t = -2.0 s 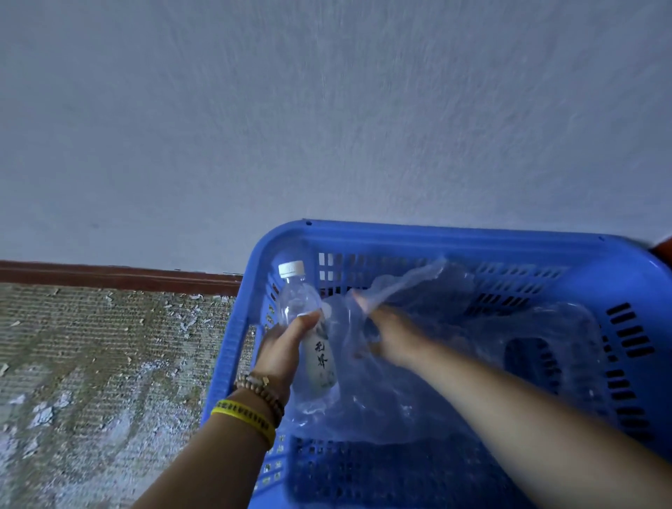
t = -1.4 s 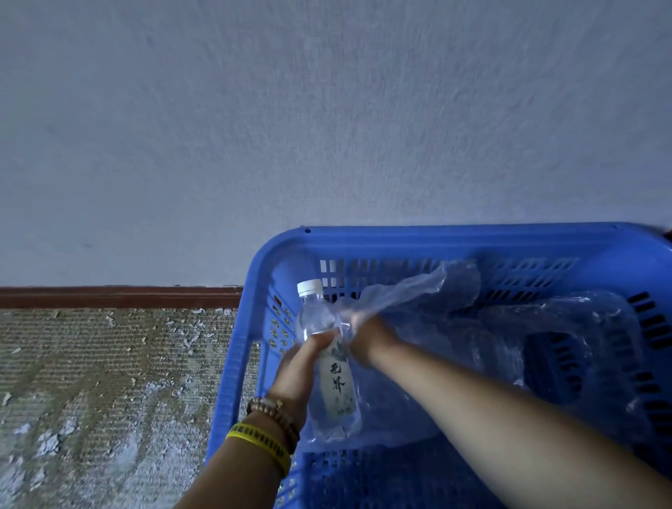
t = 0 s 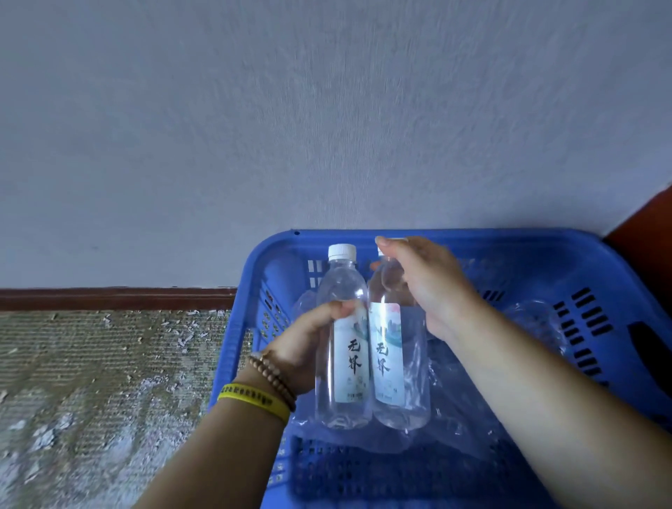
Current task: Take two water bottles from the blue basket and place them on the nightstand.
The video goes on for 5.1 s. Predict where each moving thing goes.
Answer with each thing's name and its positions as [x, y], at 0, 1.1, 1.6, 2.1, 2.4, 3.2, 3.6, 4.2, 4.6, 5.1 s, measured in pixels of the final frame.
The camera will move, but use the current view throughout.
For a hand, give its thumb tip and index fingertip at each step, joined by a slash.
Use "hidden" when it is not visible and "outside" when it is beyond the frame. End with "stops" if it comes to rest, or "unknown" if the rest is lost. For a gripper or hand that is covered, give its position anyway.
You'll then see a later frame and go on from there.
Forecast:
clear water bottle with white cap: [343, 339] [326, 46] hidden hidden hidden hidden hidden hidden hidden hidden
clear water bottle with white cap: [397, 339] [462, 86] hidden hidden hidden hidden hidden hidden hidden hidden
left hand: [359, 312]/[386, 315] outside/[413, 40] unknown
right hand: [374, 237]/[381, 259] outside unknown

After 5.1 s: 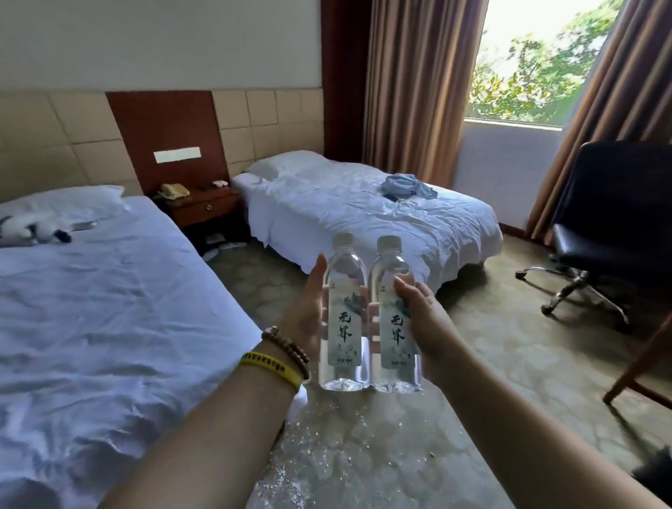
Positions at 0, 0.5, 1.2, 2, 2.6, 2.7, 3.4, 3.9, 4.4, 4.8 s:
clear water bottle with white cap: [344, 315] [361, 259] [289, 201] [273, 184] [268, 171] [260, 170] [209, 157] [202, 149] [194, 144] [181, 142]
clear water bottle with white cap: [395, 317] [399, 256] [331, 195] [314, 170] [295, 162] [287, 161] [235, 151] [224, 142] [214, 141] [197, 141]
left hand: [329, 253]/[366, 284] [346, 214]/[373, 245] [277, 176]/[293, 193] [259, 164]/[272, 176] [255, 155]/[269, 165] [247, 155]/[261, 164] [197, 141]/[210, 152] [191, 135]/[199, 144] [184, 136]/[195, 138] [173, 130]/[183, 139]
right hand: [389, 282]/[383, 286] [396, 230]/[391, 233] [326, 179]/[326, 182] [310, 159]/[305, 165] [291, 152]/[286, 160] [283, 151]/[279, 157] [231, 143]/[229, 147] [219, 135]/[218, 139] [210, 134]/[209, 138] [193, 134]/[193, 138]

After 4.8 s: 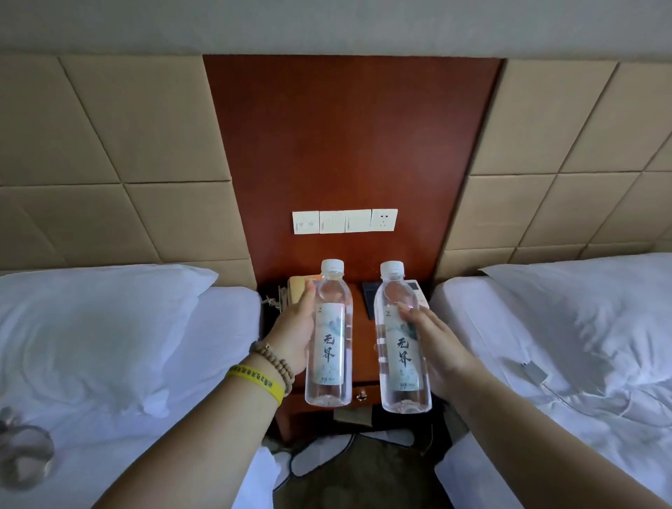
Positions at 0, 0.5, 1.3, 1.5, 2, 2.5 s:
clear water bottle with white cap: [330, 336] [339, 284] [347, 289] [343, 287] [338, 284] [339, 283]
clear water bottle with white cap: [400, 340] [390, 277] [371, 288] [367, 286] [357, 281] [357, 282]
left hand: [316, 275]/[345, 302] [326, 242]/[352, 260] [350, 278]/[348, 273] [347, 280]/[345, 272] [340, 275]/[340, 267] [341, 276]/[338, 264]
right hand: [396, 308]/[389, 309] [386, 254]/[377, 264] [371, 284]/[369, 280] [366, 285]/[365, 278] [356, 281]/[356, 274] [357, 286]/[353, 277]

